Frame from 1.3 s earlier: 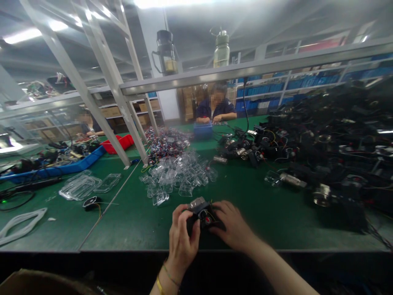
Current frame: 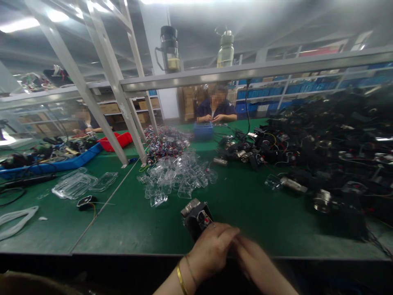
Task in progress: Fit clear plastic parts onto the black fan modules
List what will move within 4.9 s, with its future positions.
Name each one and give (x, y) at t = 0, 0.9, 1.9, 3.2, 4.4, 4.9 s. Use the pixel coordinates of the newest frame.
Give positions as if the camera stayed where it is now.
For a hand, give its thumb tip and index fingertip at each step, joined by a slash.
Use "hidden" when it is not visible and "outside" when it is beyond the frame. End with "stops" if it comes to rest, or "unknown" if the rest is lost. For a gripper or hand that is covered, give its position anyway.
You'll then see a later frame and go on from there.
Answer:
clear plastic cover: hidden hidden (253, 214) (253, 231) stops
left hand: (230, 242)/(242, 232) (234, 235)/(239, 237) (230, 228)/(239, 229) (232, 231)/(234, 235) (234, 233)/(234, 235) (231, 228)/(233, 228)
right hand: (229, 233)/(230, 248) (254, 219)/(261, 236) (252, 227)/(243, 203) (247, 241)/(245, 220) (247, 247)/(243, 223) (245, 245)/(241, 223)

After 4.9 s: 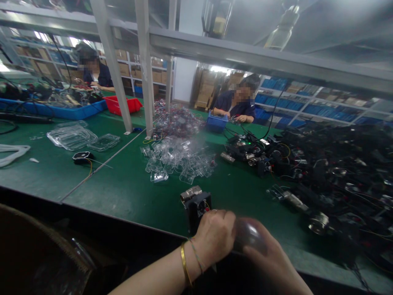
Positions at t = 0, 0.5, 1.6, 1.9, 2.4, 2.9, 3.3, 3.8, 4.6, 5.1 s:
clear plastic cover: (249, 234) (250, 236) (247, 235) (247, 236) (244, 236) (238, 239) (224, 236) (215, 227) (202, 220) (202, 219)
left hand: (230, 224)/(231, 225) (231, 224)/(232, 224) (230, 225)/(232, 227) (229, 226)/(231, 229) (231, 230)/(235, 232) (221, 234)/(232, 230) (221, 240)/(229, 229) (216, 227)/(218, 217) (200, 223)/(201, 210) (199, 223)/(202, 211)
right hand: (243, 244)/(241, 222) (247, 244)/(240, 222) (246, 245)/(239, 221) (242, 245)/(238, 222) (240, 246)/(237, 223) (230, 246)/(230, 224) (229, 258)/(225, 222) (231, 239)/(227, 248) (221, 268)/(221, 281) (209, 218)/(204, 199)

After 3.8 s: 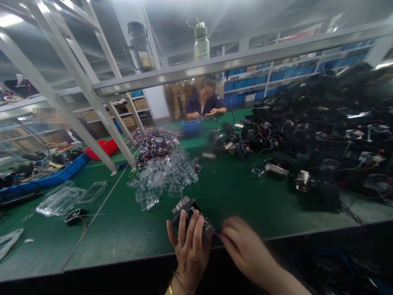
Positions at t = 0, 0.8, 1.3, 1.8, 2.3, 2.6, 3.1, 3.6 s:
clear plastic cover: (203, 229) (193, 228) (192, 227) (193, 228) (193, 227) (193, 224) (190, 222) (189, 223)
left hand: (206, 229)/(203, 219) (193, 231)/(187, 219) (192, 232)/(189, 219) (191, 232)/(188, 219) (191, 232)/(189, 217) (193, 235)/(185, 216) (184, 233)/(176, 214) (185, 231)/(177, 214)
right hand: (222, 234)/(223, 244) (217, 267)/(221, 279) (201, 222)/(191, 207) (202, 224)/(191, 208) (205, 227)/(191, 208) (198, 237)/(193, 208) (196, 229)/(192, 207) (194, 230)/(190, 206)

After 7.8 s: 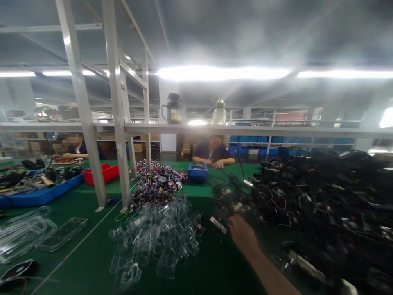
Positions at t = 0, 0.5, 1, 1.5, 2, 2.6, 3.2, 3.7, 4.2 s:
black fan module with metal fitting and wires: (225, 217) outside outside outside outside outside stops
right hand: (231, 223)/(227, 222) outside outside outside outside outside outside outside outside

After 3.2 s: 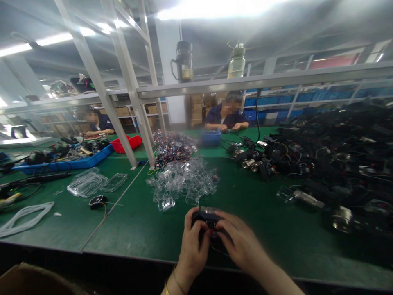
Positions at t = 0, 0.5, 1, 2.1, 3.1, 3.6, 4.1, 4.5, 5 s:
black fan module with metal fitting and wires: (208, 222) (208, 222) (207, 222) (206, 223) (212, 226) (213, 225) (211, 230) stops
left hand: (204, 230)/(208, 232) (204, 229)/(207, 231) (205, 230)/(207, 232) (204, 230)/(207, 233) (203, 235)/(203, 221) (208, 231)/(218, 217) (251, 267)/(262, 254) (244, 255)/(254, 252) (244, 254)/(250, 258)
right hand: (224, 230)/(217, 232) (224, 230)/(218, 232) (223, 229)/(218, 231) (221, 226)/(215, 230) (219, 240)/(222, 238) (231, 247)/(229, 252) unknown

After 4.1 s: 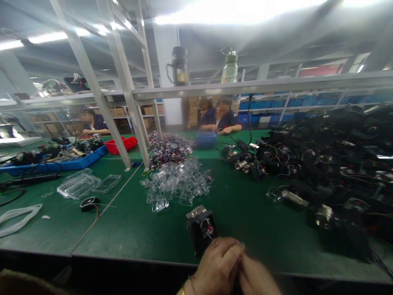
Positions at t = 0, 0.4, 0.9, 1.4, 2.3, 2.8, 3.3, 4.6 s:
clear plastic cover: hidden hidden hidden hidden hidden (209, 191) (248, 241) (251, 253)
left hand: (239, 262)/(249, 250) (233, 252)/(243, 249) (233, 252)/(239, 255) (230, 250)/(238, 254) unknown

